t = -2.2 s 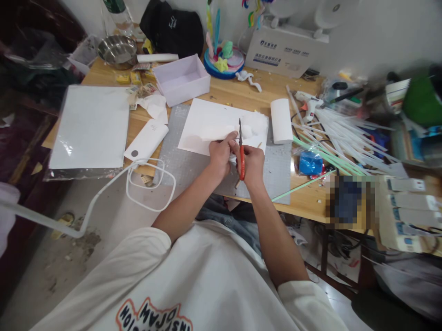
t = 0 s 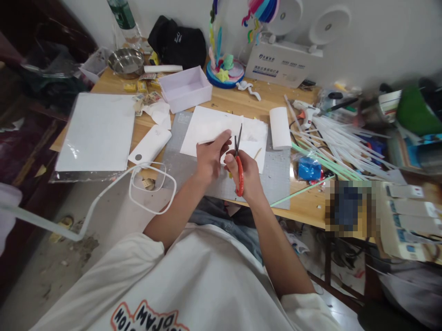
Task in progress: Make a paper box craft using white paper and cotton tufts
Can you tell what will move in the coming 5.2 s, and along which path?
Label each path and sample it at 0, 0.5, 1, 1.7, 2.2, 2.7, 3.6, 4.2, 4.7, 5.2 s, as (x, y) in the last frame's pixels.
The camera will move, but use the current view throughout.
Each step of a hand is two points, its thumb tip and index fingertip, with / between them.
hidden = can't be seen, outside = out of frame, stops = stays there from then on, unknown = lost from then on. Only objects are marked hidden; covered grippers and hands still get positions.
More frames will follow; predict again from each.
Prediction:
red and yellow scissors: (238, 158) (237, 155) (236, 155) (235, 155) (234, 155) (233, 155) (232, 152) (232, 151) (253, 144) (255, 142)
white paper strip: (213, 134) (216, 136) (216, 135) (215, 135) (215, 135) (215, 135) (214, 134) (214, 134) (222, 142) (223, 138)
left hand: (232, 130)/(227, 136) (235, 134)/(230, 137) (234, 137)/(228, 141) (234, 136)/(228, 141) (233, 138)/(229, 140) (231, 136)/(227, 142) (228, 137)/(225, 141) (226, 137)/(221, 140) (237, 145)/(230, 150) (231, 141)/(225, 144)
right hand: (224, 155)/(225, 159) (225, 150)/(223, 155) (223, 148)/(224, 159) (220, 151)/(224, 157) (221, 151)/(226, 161) (222, 149)/(229, 164) (223, 143)/(228, 159) (222, 139)/(225, 157) (240, 141)/(247, 144) (243, 138)/(248, 139)

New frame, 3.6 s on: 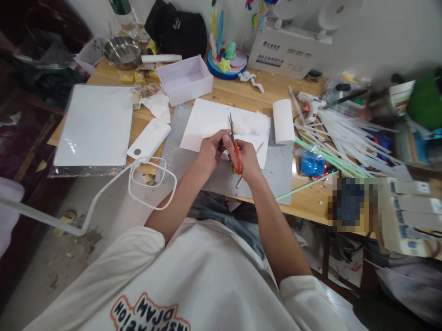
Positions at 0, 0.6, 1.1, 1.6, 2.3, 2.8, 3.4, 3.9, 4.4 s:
red and yellow scissors: (234, 146) (234, 145) (256, 138) (258, 136) (238, 151) stops
white paper strip: (215, 128) (216, 128) (223, 136) (225, 132) (222, 122) (224, 122) stops
left hand: (230, 131)/(226, 135) (227, 131)/(223, 134) (239, 140)/(232, 144) (233, 135)/(226, 138) (230, 119)/(226, 126) (236, 122)/(229, 129) (234, 121)/(227, 130) (234, 124)/(229, 131) (233, 125)/(227, 133)
right hand: (224, 137)/(229, 154) (223, 133)/(226, 152) (242, 135)/(249, 138) (245, 132)/(250, 133) (222, 151)/(226, 147) (223, 143)/(226, 147) (223, 144)/(225, 149) (222, 143)/(225, 152) (225, 142)/(227, 155)

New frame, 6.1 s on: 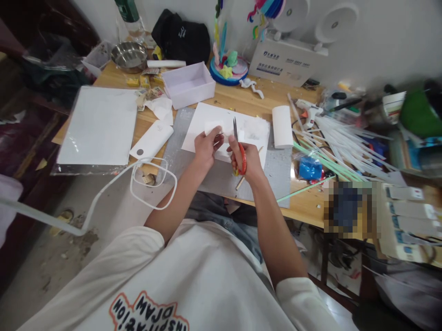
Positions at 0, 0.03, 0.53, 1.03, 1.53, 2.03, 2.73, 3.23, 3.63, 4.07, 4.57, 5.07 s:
red and yellow scissors: (238, 149) (238, 148) (251, 151) (251, 148) (266, 143) (253, 157) (242, 153) (240, 154) (237, 154) stops
white paper strip: (215, 126) (216, 126) (220, 134) (225, 135) (235, 138) (234, 129) (235, 125) (233, 126) (231, 127) (229, 131) stops
left hand: (224, 126)/(218, 131) (224, 126)/(217, 131) (229, 132)/(224, 135) (235, 132)/(229, 139) (246, 142)/(241, 144) (234, 123)/(228, 132) (243, 124)/(233, 134) (242, 125)/(234, 137) (239, 127)/(231, 135) (234, 131)/(226, 139) (232, 133)/(225, 139) (234, 134)/(225, 141)
right hand: (229, 132)/(228, 150) (229, 132)/(228, 150) (248, 137)/(237, 147) (254, 135)/(234, 143) (245, 139)/(253, 138) (239, 150)/(239, 149) (224, 152)/(230, 152) (228, 148)/(230, 158) (224, 149)/(229, 160) (223, 150)/(229, 164) (224, 150)/(232, 165) (221, 153)/(229, 164)

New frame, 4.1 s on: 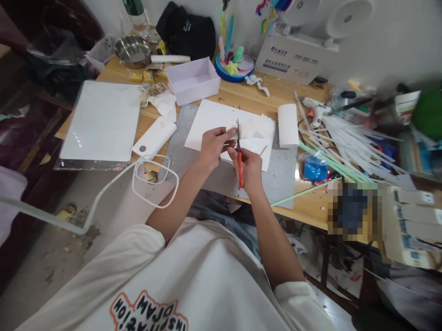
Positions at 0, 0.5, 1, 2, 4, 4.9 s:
red and yellow scissors: (239, 154) (237, 156) (239, 154) (239, 156) hidden (345, 152)
white paper strip: (233, 129) (233, 131) (233, 131) (229, 133) (233, 119) hidden
left hand: (239, 129)/(230, 137) (236, 131)/(228, 137) (238, 133)/(229, 139) (234, 134)/(225, 139) (229, 124)/(237, 115) (204, 154)/(209, 145)
right hand: (227, 149)/(233, 162) (228, 149)/(235, 164) (224, 151)/(232, 162) (229, 147)/(232, 163) (329, 138)/(331, 131) (269, 170)/(264, 164)

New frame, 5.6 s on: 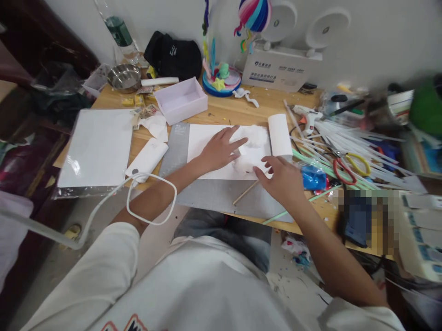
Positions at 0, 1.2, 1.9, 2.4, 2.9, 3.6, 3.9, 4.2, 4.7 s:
pale lilac paper box: (181, 100) (181, 100) (181, 100) (186, 95) (214, 146) (221, 153) stops
bunch of white paper pieces: (235, 141) (227, 119) (230, 111) stops
small white paper piece: hidden hidden (232, 122) (241, 121) (249, 110) (238, 124) (236, 128) stops
left hand: (238, 157)/(246, 140) (232, 127)/(234, 110) (217, 125)/(225, 117) (187, 106)/(186, 109) (209, 162)/(208, 162) (239, 123)/(237, 125) (238, 124)/(232, 131) (239, 133)/(238, 127) (236, 126)/(235, 124)
right hand: (257, 170)/(262, 162) (283, 175)/(277, 173) (235, 126)/(235, 125) (243, 118)/(241, 121) (249, 110)/(249, 109) (239, 118)/(243, 124) (237, 129)/(240, 133) (238, 132)/(242, 137) (240, 131)/(241, 134)

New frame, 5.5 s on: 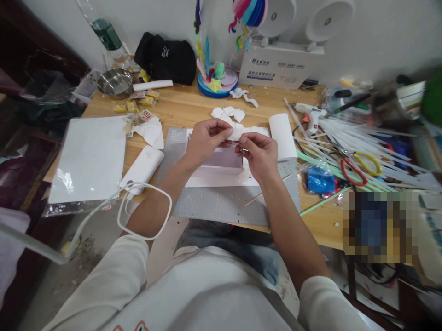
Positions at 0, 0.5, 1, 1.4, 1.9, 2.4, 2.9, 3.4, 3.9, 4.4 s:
left hand: (236, 130)/(230, 131) (237, 132)/(231, 132) (240, 135)/(232, 132) (239, 134)/(231, 132) (240, 135)/(232, 133) (239, 138)/(234, 130) (233, 137)/(237, 136) (235, 138)/(241, 140) (234, 139)/(242, 141) (241, 140)/(241, 140)

